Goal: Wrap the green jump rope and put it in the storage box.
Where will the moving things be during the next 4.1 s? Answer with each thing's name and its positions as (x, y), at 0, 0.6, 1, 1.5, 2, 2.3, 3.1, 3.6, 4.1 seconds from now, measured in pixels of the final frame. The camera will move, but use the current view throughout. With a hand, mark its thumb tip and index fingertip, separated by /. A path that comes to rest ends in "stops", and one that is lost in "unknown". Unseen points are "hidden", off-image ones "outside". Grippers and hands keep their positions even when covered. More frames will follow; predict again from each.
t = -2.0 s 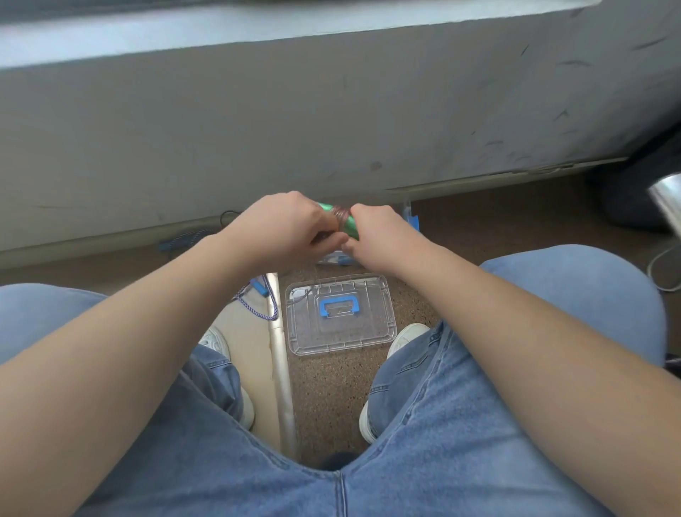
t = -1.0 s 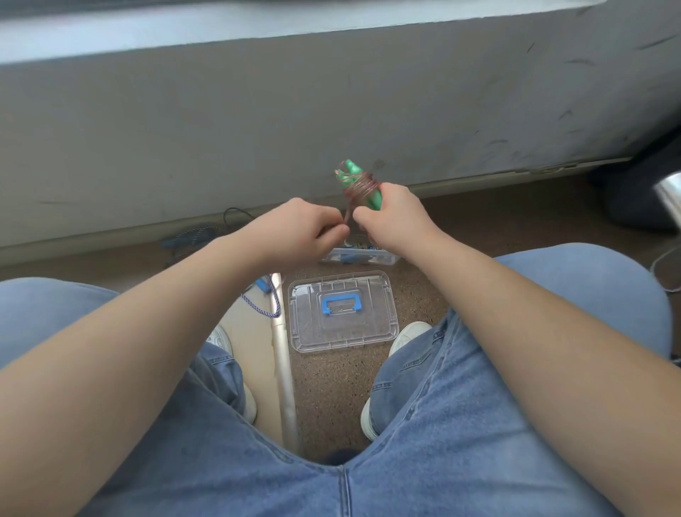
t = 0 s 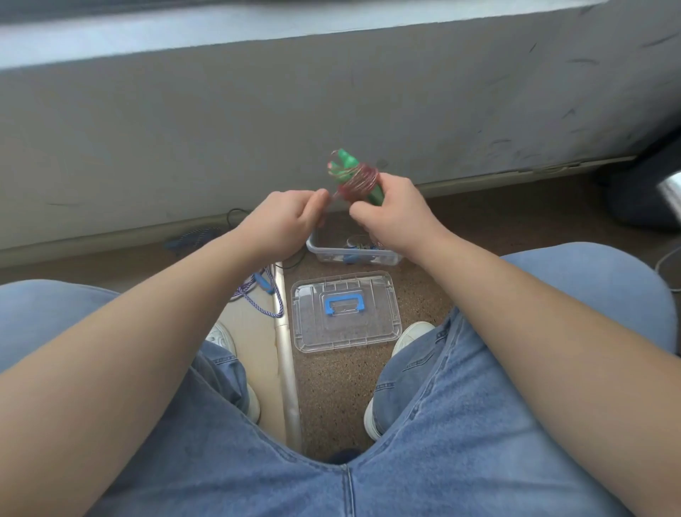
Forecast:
green-handled jump rope with reddish cord: (359, 181) (333, 264) (331, 220) (349, 200) (339, 198) (333, 203) (352, 197) (352, 198) (346, 183)
left hand: (325, 190)/(314, 223) (340, 216)/(304, 231) (329, 183)/(315, 221) (319, 198)/(332, 214) (329, 185)/(334, 201) (333, 196)/(341, 205) (326, 176)/(328, 178) (337, 192)/(338, 191) (329, 169)/(331, 173)
right hand: (354, 208)/(352, 207) (342, 275)/(350, 271) (335, 247)/(332, 243) (350, 220)/(351, 214) (336, 221)/(345, 183) (334, 198)/(336, 161) (365, 174)/(344, 186) (364, 172)/(347, 178) (360, 169)/(348, 169)

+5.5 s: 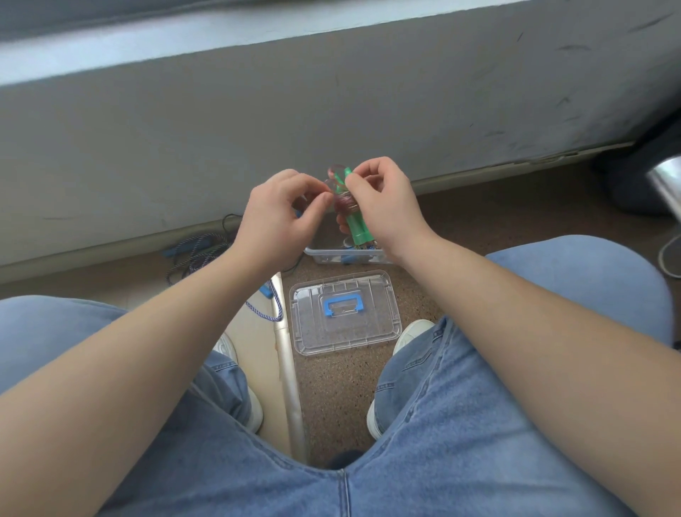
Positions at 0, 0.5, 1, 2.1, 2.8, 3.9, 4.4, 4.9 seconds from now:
green-handled jump rope with reddish cord: (348, 203) (341, 204) (336, 207) (333, 207) (338, 217) (336, 214) (339, 242) (339, 240)
left hand: (328, 193)/(329, 195) (323, 198)/(315, 208) (317, 186)/(317, 184) (309, 176)/(320, 185) (325, 183)/(325, 176) (302, 182)/(310, 190) (294, 173)/(303, 183) (291, 170)/(299, 179)
right hand: (348, 176)/(354, 179) (339, 176)/(343, 176) (330, 183)/(324, 172) (329, 182)/(318, 169) (335, 188)/(326, 185) (322, 205)/(314, 206) (319, 224)/(315, 225) (317, 219)/(311, 218)

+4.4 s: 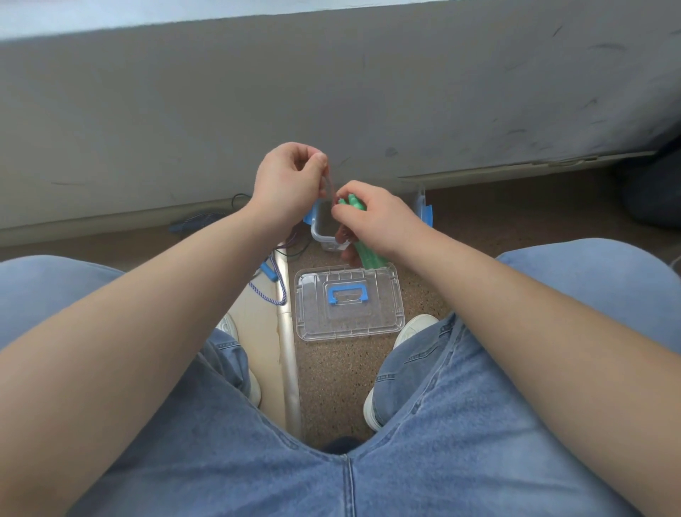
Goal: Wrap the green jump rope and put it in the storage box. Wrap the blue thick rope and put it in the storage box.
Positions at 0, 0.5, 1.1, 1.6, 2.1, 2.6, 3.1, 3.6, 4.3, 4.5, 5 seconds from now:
green-handled jump rope with reddish cord: (353, 229) (354, 227) (351, 223) (356, 215) (344, 225) (333, 233) stops
blue-handled thick striped rope: (268, 277) (268, 277) (268, 277) (268, 277) (268, 277) (268, 277) (216, 207) (213, 200) (204, 158) (176, 139) (119, 110)
left hand: (316, 155)/(325, 166) (313, 151)/(321, 161) (325, 197)/(339, 175) (322, 209)/(324, 196) (282, 236)/(288, 231) (244, 253)/(241, 247) (248, 269)/(252, 262) (256, 263)/(256, 257) (260, 230)/(241, 220) (261, 221)/(251, 206) (254, 153)/(259, 160)
right hand: (339, 209)/(334, 210) (337, 204)/(331, 202) (339, 217)/(340, 186) (349, 191)/(361, 176) (312, 227)/(309, 233) (283, 254)/(277, 249) (256, 270)/(262, 264) (257, 260)/(258, 258) (284, 224)/(278, 218) (284, 222)/(280, 218) (295, 198)/(291, 195)

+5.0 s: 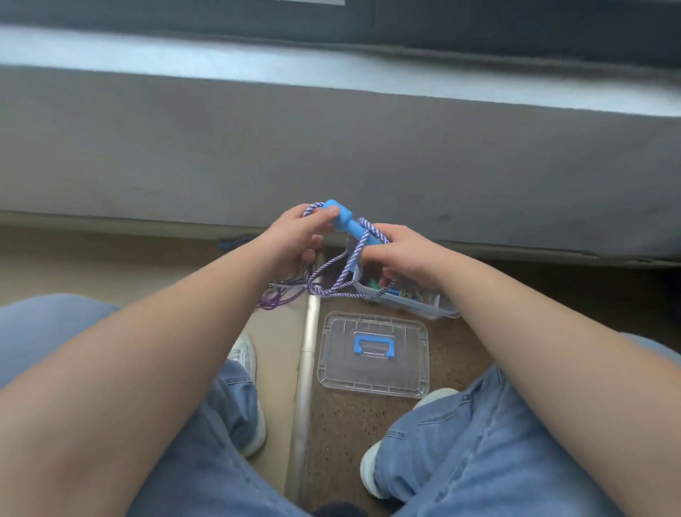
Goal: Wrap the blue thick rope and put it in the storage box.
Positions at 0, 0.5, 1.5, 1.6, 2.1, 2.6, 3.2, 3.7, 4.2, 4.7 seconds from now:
blue-handled thick striped rope: (349, 245) (342, 256) (313, 274) (308, 274) (296, 273) (297, 281) (299, 280) (312, 256) (371, 228) (405, 208)
left hand: (333, 208)/(334, 214) (301, 196)/(306, 183) (285, 274)/(291, 268) (283, 276)/(288, 276) (260, 252)/(252, 244) (245, 251)/(241, 239) (256, 241)/(247, 241) (306, 229)/(313, 237) (359, 221)/(350, 212) (386, 215)/(387, 216)
right hand: (362, 256)/(357, 251) (389, 246)/(392, 276) (323, 246)/(322, 251) (317, 250)/(317, 256) (296, 253)/(300, 265) (299, 254)/(298, 258) (303, 250)/(302, 255) (313, 251)/(306, 251) (380, 235)/(372, 235) (416, 227)/(422, 235)

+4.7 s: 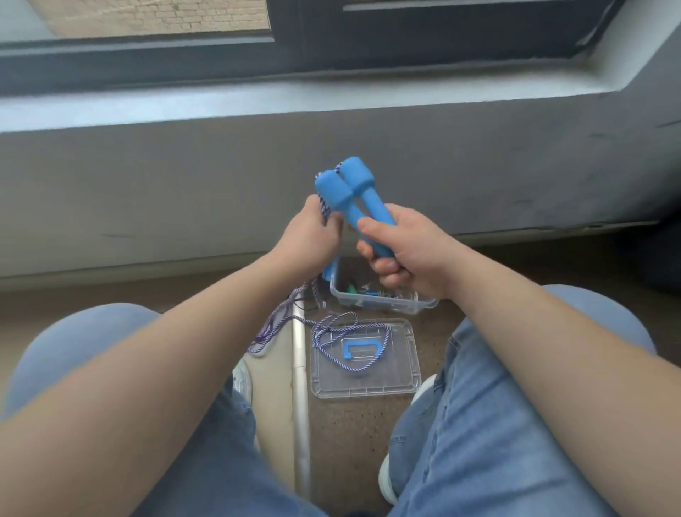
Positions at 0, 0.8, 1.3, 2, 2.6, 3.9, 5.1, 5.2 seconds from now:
blue-handled thick striped rope: (353, 208) (335, 299) (372, 229) (339, 304) (374, 274) (346, 319) (361, 301) (360, 310)
left hand: (336, 217)/(338, 217) (356, 246)/(316, 270) (374, 273)/(349, 282) (361, 247)/(322, 273) (384, 296)/(347, 296) (368, 261)/(326, 265) (368, 282)/(321, 276) (369, 274)/(319, 275)
right hand: (361, 221)/(366, 227) (356, 310)/(364, 304) (384, 253)/(394, 250) (360, 326)/(370, 319) (389, 295)/(392, 285) (375, 326)/(380, 320) (383, 312)/(391, 312) (386, 320)/(392, 319)

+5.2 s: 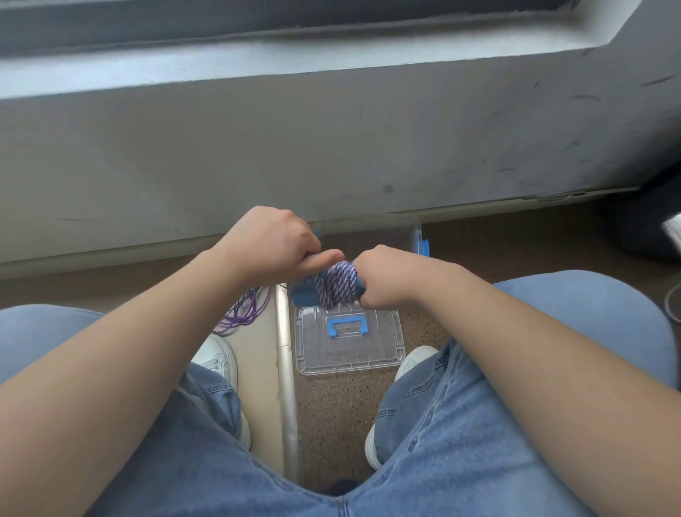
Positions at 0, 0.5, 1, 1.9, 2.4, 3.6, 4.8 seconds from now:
blue-handled thick striped rope: (334, 286) (316, 254) (363, 215) (324, 301) (342, 222) (370, 222) (344, 230)
left hand: (340, 248)/(290, 251) (332, 184)/(311, 180) (337, 251)/(313, 263) (343, 244)/(301, 256) (309, 215)/(301, 245) (345, 265)/(307, 268) (313, 224)/(332, 215)
right hand: (362, 295)/(368, 294) (327, 281)/(340, 278) (384, 244)/(387, 240) (346, 324)/(360, 314) (340, 276)/(338, 271) (392, 247)/(399, 242) (362, 251)/(364, 253)

